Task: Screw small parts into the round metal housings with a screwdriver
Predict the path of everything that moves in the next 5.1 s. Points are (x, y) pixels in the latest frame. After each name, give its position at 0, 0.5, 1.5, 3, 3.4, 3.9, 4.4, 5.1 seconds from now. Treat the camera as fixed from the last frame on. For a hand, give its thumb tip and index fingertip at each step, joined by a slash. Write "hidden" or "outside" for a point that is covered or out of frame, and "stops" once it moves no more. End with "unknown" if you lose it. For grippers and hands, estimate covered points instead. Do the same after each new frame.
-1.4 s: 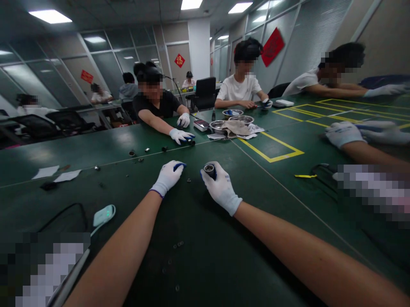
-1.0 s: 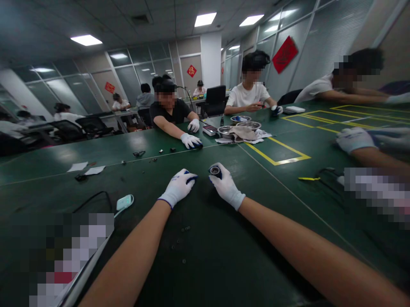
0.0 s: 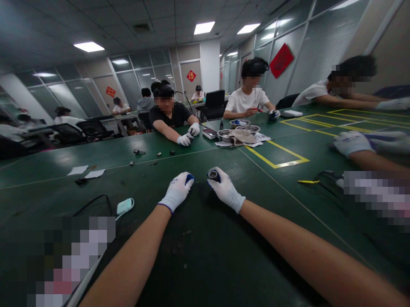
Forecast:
round metal housing with shaft: (213, 175) (212, 177) (212, 183) (213, 182) (214, 185) (212, 188) (213, 189) (211, 183)
left hand: (191, 180)/(192, 179) (195, 176)/(196, 171) (210, 185)/(211, 189) (208, 180)/(209, 177) (210, 186)/(212, 188) (209, 190)/(210, 190) (208, 189)/(209, 189) (200, 177)/(203, 173)
right hand: (209, 180)/(208, 177) (210, 182)/(208, 177) (205, 188)/(206, 186) (211, 189)/(212, 185) (206, 189)/(208, 188) (205, 194)/(202, 191) (206, 195)/(205, 192) (210, 190)/(209, 187)

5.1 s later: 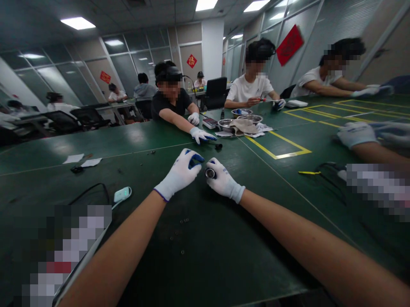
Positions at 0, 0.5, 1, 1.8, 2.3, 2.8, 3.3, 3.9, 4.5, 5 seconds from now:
left hand: (198, 167)/(202, 163) (195, 176)/(198, 175) (199, 169)/(202, 167) (211, 172)/(210, 172) (209, 173)/(209, 173) (179, 157)/(178, 151) (47, 214)/(49, 215) (52, 224)/(57, 224) (84, 208)/(88, 204) (155, 175)/(157, 172)

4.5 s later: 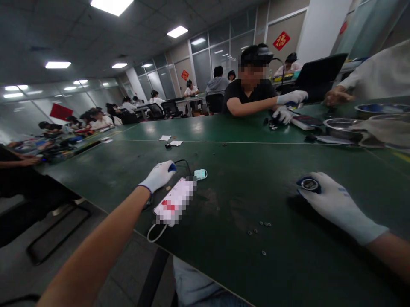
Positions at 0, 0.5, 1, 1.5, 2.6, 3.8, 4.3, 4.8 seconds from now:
round metal housing with shaft: (309, 185) (309, 187) (306, 187) (304, 187) (304, 180) (257, 161) (240, 155) (245, 157)
left hand: (174, 171)/(175, 169) (227, 163)/(228, 160) (241, 156)/(237, 154) (227, 140)/(212, 139) (263, 159)/(264, 158) (264, 159)/(260, 157) (243, 150)/(242, 153) (249, 151)/(248, 156)
right hand: (297, 186)/(302, 186) (296, 186)/(302, 186) (297, 185)/(297, 187) (297, 186)/(295, 186) (296, 181)/(295, 179) (273, 179)/(282, 153) (272, 201)/(269, 183) (278, 189)/(285, 171)

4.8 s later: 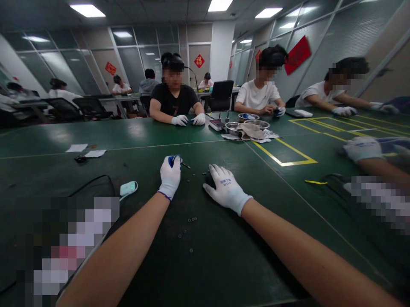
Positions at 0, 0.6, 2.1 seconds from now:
round metal housing with shaft: (176, 162) (176, 162) (183, 166)
left hand: (178, 156)/(178, 160) (178, 156)/(179, 161) (185, 170)/(186, 162)
right hand: (203, 184)/(207, 167) (218, 181)/(225, 168) (246, 160)/(246, 152)

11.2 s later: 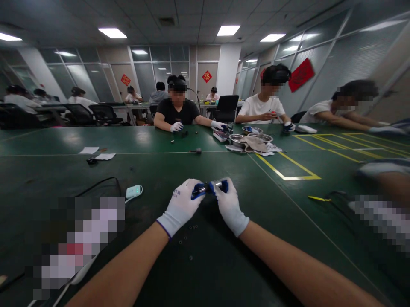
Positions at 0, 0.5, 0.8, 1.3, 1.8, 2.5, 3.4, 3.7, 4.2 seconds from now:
small metal sleeve: (201, 190) (198, 185) (201, 186) (189, 182) (199, 190) (182, 167) (194, 151) stops
left hand: (201, 195)/(203, 188) (194, 183)/(195, 178) (198, 185)/(202, 182) (194, 183)/(193, 177) (206, 192)/(207, 183) (180, 166)/(180, 164) (189, 178)/(189, 177) (191, 192)/(191, 188) (191, 185)/(192, 184)
right hand: (211, 182)/(215, 186) (216, 179)/(221, 183) (217, 177)/(221, 183) (217, 178)/(219, 186) (208, 183)/(212, 190) (210, 178)/(213, 186) (208, 187)/(211, 179) (209, 186)/(213, 179) (202, 189)/(203, 191)

